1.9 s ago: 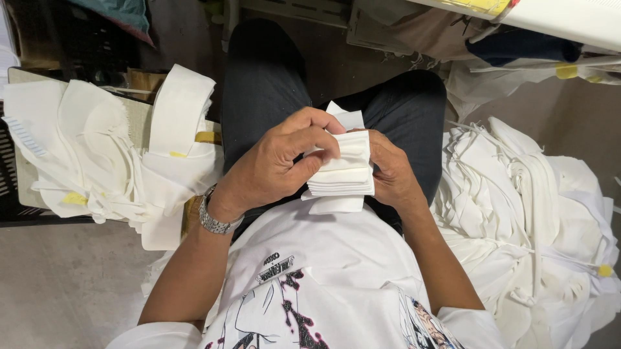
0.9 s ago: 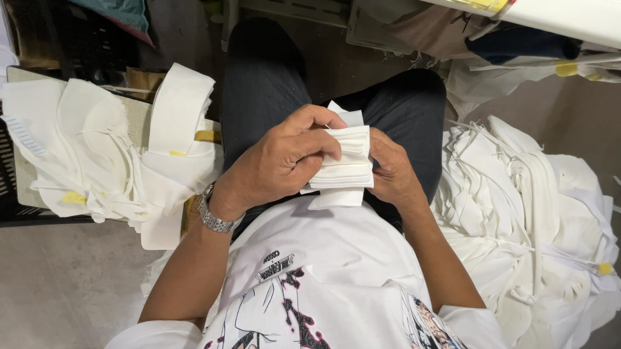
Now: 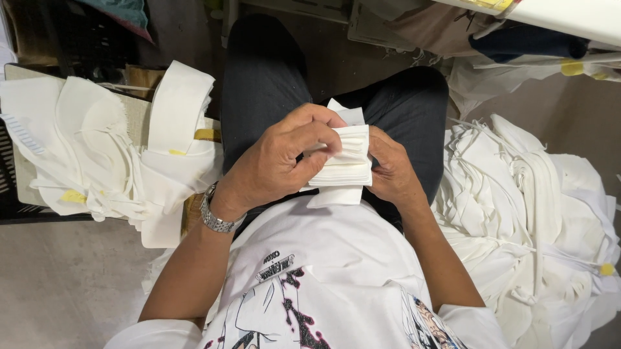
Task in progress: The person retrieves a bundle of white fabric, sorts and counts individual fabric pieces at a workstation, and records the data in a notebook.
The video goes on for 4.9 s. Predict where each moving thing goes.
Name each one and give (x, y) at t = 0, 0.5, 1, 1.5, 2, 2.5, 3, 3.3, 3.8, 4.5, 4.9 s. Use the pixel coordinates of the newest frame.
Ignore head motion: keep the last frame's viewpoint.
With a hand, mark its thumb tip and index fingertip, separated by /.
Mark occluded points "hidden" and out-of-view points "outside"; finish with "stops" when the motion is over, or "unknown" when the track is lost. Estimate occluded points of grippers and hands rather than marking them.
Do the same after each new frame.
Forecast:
stack of white fabric pieces: (343, 157) (342, 156) (340, 155) (340, 153) (339, 151) (337, 149) (335, 147) (338, 143) (340, 142) (342, 125) (296, 32)
left hand: (327, 152)/(336, 156) (332, 167)/(338, 170) (334, 168)/(338, 157) (339, 172)/(339, 154) (333, 161)/(338, 150) (333, 174)/(338, 147) (328, 163)/(335, 145) (332, 157)/(336, 137) (334, 157)/(339, 137) (328, 163)/(333, 84) unknown
right hand: (342, 167)/(343, 141) (340, 169)/(342, 139) (339, 168)/(341, 140) (339, 167)/(340, 139) (339, 164)/(340, 135) (340, 163)/(339, 133) (339, 162)/(338, 133) (341, 159)/(341, 126) (343, 157)/(341, 125) (346, 144)/(346, 112) (301, 140)/(298, 95)

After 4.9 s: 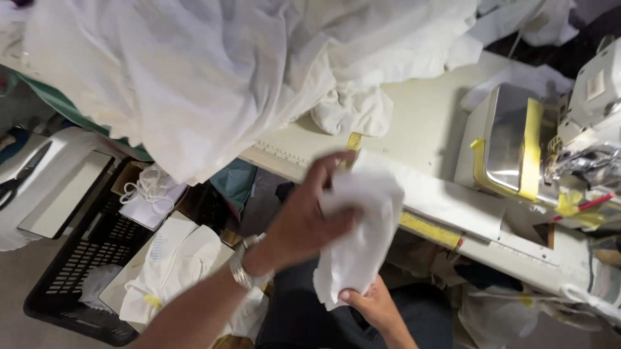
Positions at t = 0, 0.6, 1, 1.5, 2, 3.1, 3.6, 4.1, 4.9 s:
stack of long curved white fabric pieces: (199, 260) (199, 260) (199, 260) (199, 260) (200, 252) (156, 262) (183, 281) (230, 227) (380, 282)
left hand: (361, 212)/(351, 157) (161, 122)/(158, 117) (103, 227)/(102, 219) (179, 295)/(173, 286) (204, 262)/(187, 247) (160, 271)/(141, 264) (161, 297)/(156, 280) (162, 299)/(165, 291) (302, 245)/(338, 255)
right hand: (344, 290)/(344, 266) (352, 285)/(350, 266) (398, 300)/(396, 293) (382, 302)/(384, 294) (383, 303)/(385, 295) (252, 263)/(250, 257) (175, 283)/(181, 257) (246, 228)/(248, 205) (407, 278)/(398, 257)

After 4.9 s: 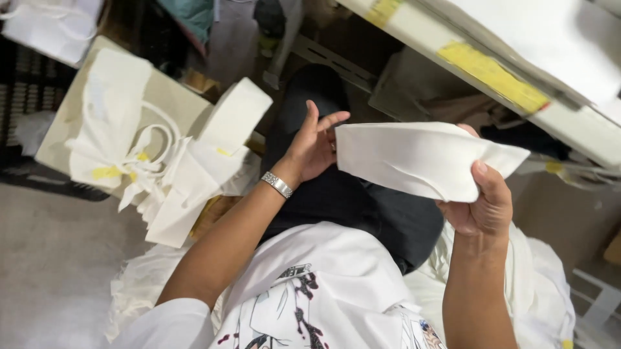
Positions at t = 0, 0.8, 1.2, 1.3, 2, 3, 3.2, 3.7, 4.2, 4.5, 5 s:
stack of long curved white fabric pieces: (422, 160) (432, 150) (442, 161) (444, 170) (432, 184) (409, 180) (406, 179) (407, 179) (409, 174) (408, 174) (404, 174)
left hand: (307, 101)/(351, 114) (373, 132)/(358, 83) (412, 187)/(462, 148) (410, 193)/(463, 155) (415, 182)/(427, 144) (396, 187)/(396, 192) (388, 173)/(401, 177) (390, 190)/(393, 190) (391, 185)/(395, 184) (388, 188)/(389, 190) (384, 186)/(383, 188)
right hand: (476, 164)/(456, 129) (474, 172)/(471, 143) (398, 198)/(427, 134) (398, 201)/(419, 140) (396, 198)/(407, 181) (381, 196)/(387, 178) (379, 199)/(386, 179) (378, 196)/(384, 180) stops

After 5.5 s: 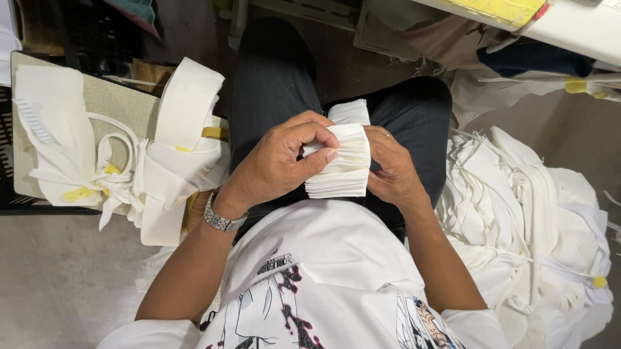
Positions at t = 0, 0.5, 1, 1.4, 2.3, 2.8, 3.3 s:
stack of long curved white fabric pieces: (343, 155) (341, 153) (343, 150) (344, 151) (337, 123) (408, 95) (412, 98)
thin stack of white fabric pieces: hidden hidden hidden hidden (335, 158) (314, 174) (23, 138)
left hand: (333, 151)/(335, 152) (334, 158)/(338, 127) (326, 155)/(340, 148) (335, 168)/(338, 165) (337, 177)/(332, 138) (307, 181)/(299, 161) (43, 185)/(47, 198)
right hand: (344, 168)/(346, 146) (343, 166)/(344, 143) (344, 166)/(346, 142) (343, 166)/(346, 144) (347, 160)/(347, 145) (450, 103)/(457, 88) (456, 91)/(470, 81)

